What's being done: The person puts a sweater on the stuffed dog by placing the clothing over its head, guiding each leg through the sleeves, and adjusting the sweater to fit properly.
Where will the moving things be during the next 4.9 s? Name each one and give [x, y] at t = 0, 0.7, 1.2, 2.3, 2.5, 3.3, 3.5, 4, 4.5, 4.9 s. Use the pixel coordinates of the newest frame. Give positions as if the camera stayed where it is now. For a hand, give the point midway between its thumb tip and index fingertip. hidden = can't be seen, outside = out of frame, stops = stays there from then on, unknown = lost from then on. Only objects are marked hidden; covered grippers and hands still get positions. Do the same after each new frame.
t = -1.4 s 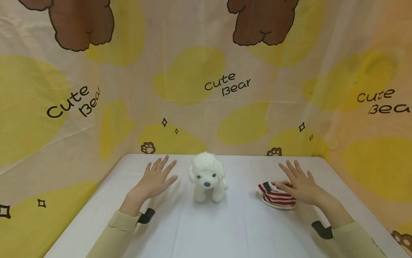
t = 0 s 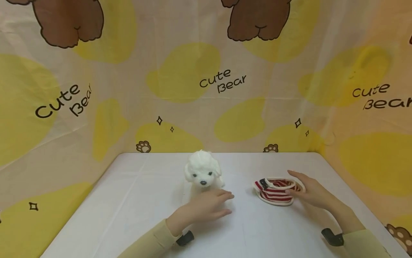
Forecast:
red and white striped sweater: [275, 191] [277, 192] [278, 195] [234, 153] [223, 149] [201, 155] [201, 156] [201, 159] [200, 159] [202, 163]
left hand: [230, 205] [257, 182] [258, 184] [214, 143] [203, 138] [180, 144] [179, 146] [178, 151] [192, 146] [192, 153]
right hand: [286, 182] [288, 187] [289, 188] [250, 146] [238, 142] [213, 146] [212, 148] [213, 150] [201, 146] [204, 151]

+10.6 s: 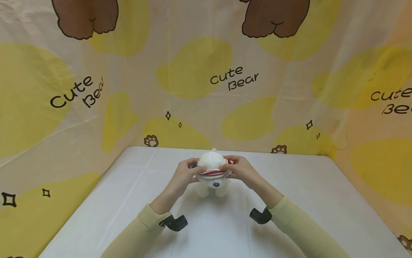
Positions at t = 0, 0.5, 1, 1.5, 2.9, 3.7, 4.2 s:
red and white striped sweater: [213, 173] [215, 172] [215, 170] [214, 171] [217, 180] [219, 185] [219, 186]
left hand: [202, 164] [203, 165] [204, 157] [207, 159] stops
right hand: [219, 163] [222, 163] [234, 164] [222, 169] [221, 186] stops

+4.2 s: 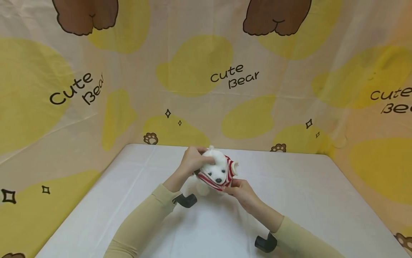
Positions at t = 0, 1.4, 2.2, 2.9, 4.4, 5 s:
left hand: [210, 158] [210, 158] [211, 158] [215, 153] [197, 169] [199, 167]
right hand: [219, 187] [229, 165] [229, 177] [220, 155] [221, 156] [227, 158]

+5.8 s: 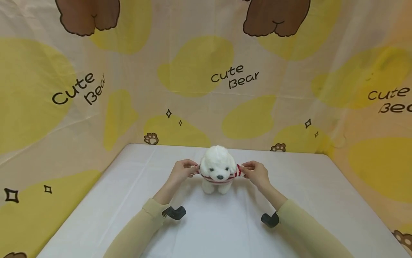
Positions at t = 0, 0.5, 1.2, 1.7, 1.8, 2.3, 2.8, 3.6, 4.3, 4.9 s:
white stuffed dog: [218, 170] [218, 170] [225, 171] [230, 171] [228, 170] [223, 172] [224, 174] [235, 184] [239, 185] [238, 185]
red and white striped sweater: [220, 181] [220, 181] [225, 180] [231, 177] [228, 176] [225, 175] [226, 175] [233, 178] [236, 177] [238, 179]
left hand: [196, 167] [199, 157] [213, 160] [214, 154] [211, 152] [209, 154] [208, 157] [213, 168] [231, 178] [234, 195]
right hand: [240, 166] [236, 157] [234, 165] [235, 162] [232, 162] [229, 168] [234, 171] [242, 174] [246, 174] [246, 180]

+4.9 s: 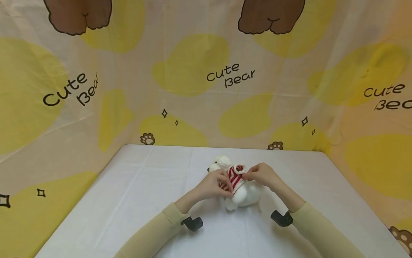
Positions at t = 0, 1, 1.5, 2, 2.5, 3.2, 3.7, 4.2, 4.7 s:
left hand: [230, 194] [232, 190] [223, 176] [218, 179] [234, 191] [235, 205] [235, 196] [234, 190] [236, 189]
right hand: [243, 179] [242, 184] [244, 190] [244, 195] [246, 187] [244, 181] [236, 172] [242, 177] [244, 179]

